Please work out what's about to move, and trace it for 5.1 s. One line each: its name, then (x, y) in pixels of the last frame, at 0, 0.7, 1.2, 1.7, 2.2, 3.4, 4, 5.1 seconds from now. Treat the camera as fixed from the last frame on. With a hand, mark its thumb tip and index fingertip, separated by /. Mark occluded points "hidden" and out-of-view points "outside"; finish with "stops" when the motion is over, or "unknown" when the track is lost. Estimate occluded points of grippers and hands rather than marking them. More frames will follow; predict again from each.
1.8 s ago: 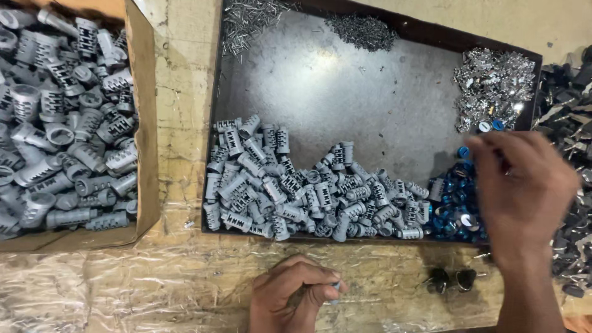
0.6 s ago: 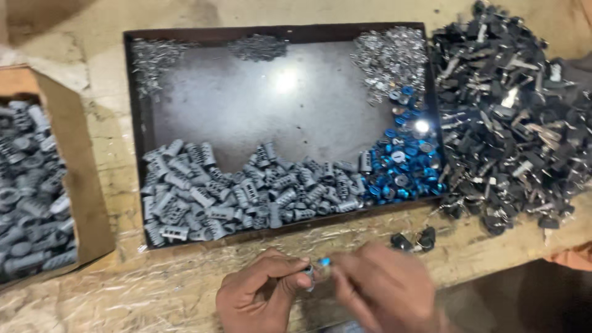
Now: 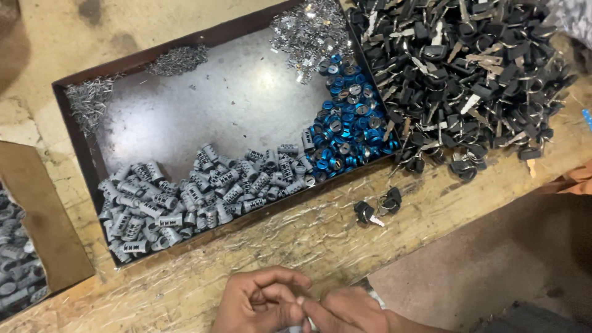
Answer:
grey lock cylinder: (277, 265) (266, 271) (275, 265) (280, 267) (280, 281) (301, 240) (287, 241) (265, 237)
blue lock cap: (280, 256) (272, 269) (282, 262) (285, 265) (285, 279) hidden (299, 240) (275, 238)
pair of black-headed keys on a ring: (365, 213) (365, 213) (354, 198) (320, 245) (331, 245) (317, 225) (304, 232) (282, 229)
left hand: (299, 309)/(300, 283) (273, 265)/(271, 258) (284, 263)/(284, 255) (286, 268)/(289, 261) (282, 280)/(286, 270) (310, 260)/(318, 237) (277, 247)/(273, 240) (276, 248)/(274, 239)
right hand: (306, 312)/(299, 302) (407, 226)/(394, 203) (368, 214)/(368, 188) (342, 243)/(330, 228) (324, 257)/(329, 249) (328, 91)/(325, 81) (313, 76)/(312, 66) (282, 86)/(268, 82)

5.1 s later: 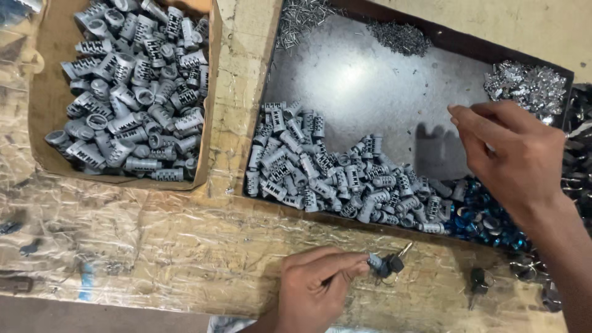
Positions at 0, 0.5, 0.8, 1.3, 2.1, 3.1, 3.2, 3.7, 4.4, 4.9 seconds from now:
left hand: (358, 265)/(364, 258) (357, 257)/(354, 259) (359, 261)/(358, 266) (391, 289)/(389, 292) (378, 275)/(372, 268) (365, 254)/(359, 259) (367, 256)/(362, 259) (361, 250)/(355, 253) (372, 268)/(381, 269) (372, 284)/(382, 284)
right hand: (461, 129)/(453, 118) (464, 117)/(440, 99) (422, 167)/(416, 166) (410, 295)/(397, 291) (403, 260)/(402, 251) (358, 52)/(352, 43) (350, 49)/(343, 37) (361, 82)/(363, 71) (390, 275)/(398, 282) (385, 293)/(400, 289)

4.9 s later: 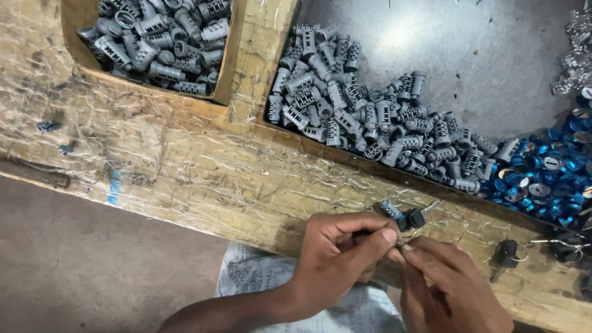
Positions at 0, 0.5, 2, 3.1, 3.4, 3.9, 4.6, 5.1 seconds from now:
grey lock cylinder: hidden hidden (410, 262) (375, 234) (386, 235) (387, 237) (380, 227) (392, 273)
blue lock cap: hidden hidden hidden hidden (536, 124) (504, 96) (466, 104) (509, 94)
left hand: (389, 237)/(400, 239) (388, 230)/(396, 234) (403, 257)/(389, 265) (371, 230)/(375, 223) (383, 236)/(384, 228) (384, 235)/(386, 232) (372, 224)/(380, 222) (386, 270)/(388, 264)
right hand: (402, 253)/(418, 249) (418, 240)/(415, 225) (409, 275)/(425, 254) (529, 164)/(540, 147) (528, 122)/(534, 106) (515, 109)/(527, 88) (470, 114)/(477, 102) (406, 279)/(418, 275)

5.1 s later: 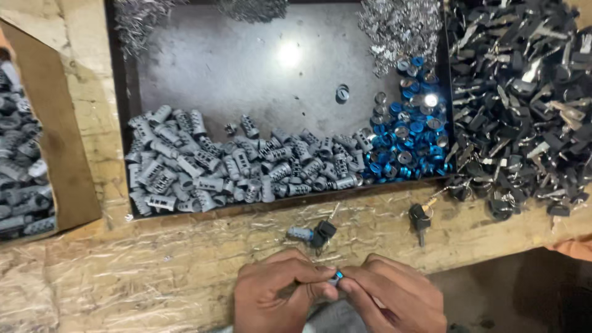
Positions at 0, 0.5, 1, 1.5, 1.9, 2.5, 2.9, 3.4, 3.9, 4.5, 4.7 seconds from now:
grey lock cylinder: (299, 233) (299, 233) (310, 205) (332, 187) (302, 220) hidden hidden hidden hidden hidden hidden
blue lock cap: (311, 236) (311, 236) (317, 213) (331, 194) (306, 228) hidden hidden hidden hidden hidden hidden
pair of black-headed keys on a ring: (323, 232) (323, 232) (333, 229) (331, 219) (313, 247) (361, 254) hidden hidden hidden hidden hidden
grey lock cylinder: (333, 280) (344, 300) (284, 255) (286, 258) (291, 261) (343, 272) hidden hidden hidden hidden hidden
blue lock cap: (339, 275) (357, 297) (291, 252) (293, 256) (296, 260) (355, 263) hidden hidden hidden hidden hidden
left hand: (327, 281)/(325, 275) (354, 301)/(360, 294) (285, 260)/(297, 247) (291, 262)/(299, 247) (294, 258)/(300, 248) (294, 249)/(310, 284) (297, 238)/(316, 263) (312, 249)/(325, 247) (298, 236)/(295, 235) (295, 233)/(293, 239) (292, 237)/(294, 241)
right hand: (347, 280)/(353, 272) (346, 299)/(358, 295) (349, 239)/(343, 212) (349, 237)/(351, 228) (315, 256)/(327, 256) (363, 209)/(362, 203) (375, 20)/(384, 14) (365, 242)/(360, 236) (338, 80)/(333, 67) (331, 62)/(333, 54) (337, 135)/(336, 136)

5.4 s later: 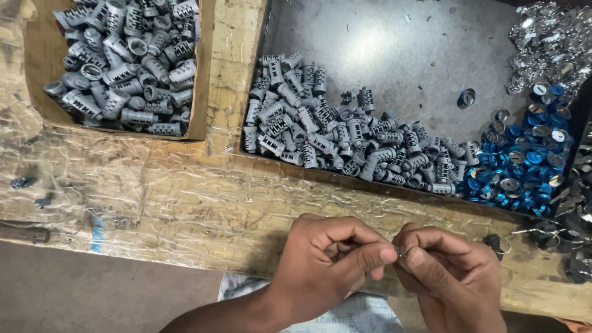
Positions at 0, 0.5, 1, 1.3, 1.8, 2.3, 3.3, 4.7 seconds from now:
grey lock cylinder: (366, 99) (366, 99) (366, 99) (366, 99) (366, 99) (366, 99) (390, 87) (396, 261)
left hand: (391, 252)/(386, 259) (388, 248)/(379, 257) (350, 223)/(347, 228) (355, 224)/(351, 225) (356, 227)/(364, 227) (363, 239)/(376, 239) (352, 224)/(352, 231) (390, 260)/(382, 258)
right hand: (418, 256)/(405, 252) (410, 255)/(400, 248) (424, 99)/(423, 89) (364, 36)/(363, 27) (385, 240)/(396, 241) (382, 246)/(395, 249) (392, 97)/(394, 77) (399, 272)/(400, 254)

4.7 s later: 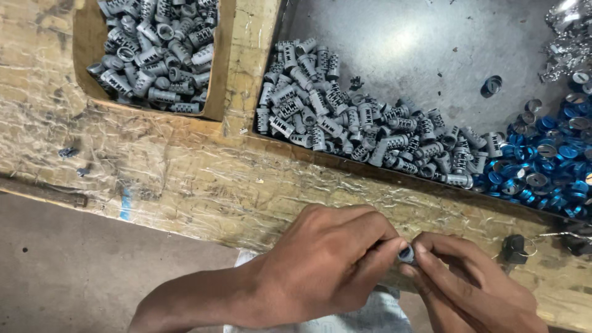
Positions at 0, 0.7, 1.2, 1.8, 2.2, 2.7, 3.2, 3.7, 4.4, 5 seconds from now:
pair of black-headed keys on a ring: (513, 250) (513, 250) (513, 250) (513, 250) (513, 250) (513, 250) (498, 270) (408, 236) (405, 250) (389, 232)
blue lock cap: (492, 85) (498, 88) (482, 74) stops
grey lock cylinder: (405, 253) (366, 228) (379, 241) (349, 241) (333, 290) (324, 251) (316, 215) (370, 245) (368, 249) hidden
blue lock cap: hidden hidden (483, 99) (371, 245) (343, 234) (320, 225) (321, 215) (375, 245) (372, 249) hidden
left hand: (397, 249)/(390, 247) (366, 225)/(364, 224) (383, 241)/(378, 237) (345, 245)/(345, 234) (327, 276)/(332, 261) (324, 226)/(328, 219) (327, 215)/(326, 209) (378, 246)/(384, 242) (377, 255)/(384, 245) (367, 238)/(381, 233)
right hand: (412, 267)/(413, 249) (506, 103)/(520, 108) (505, 123)/(506, 108) (396, 254)/(403, 239) (344, 297)/(354, 286) (440, 291)/(448, 273) (486, 276)/(500, 277) (419, 260)/(426, 243) (404, 262)/(416, 259) (390, 241)/(397, 244)

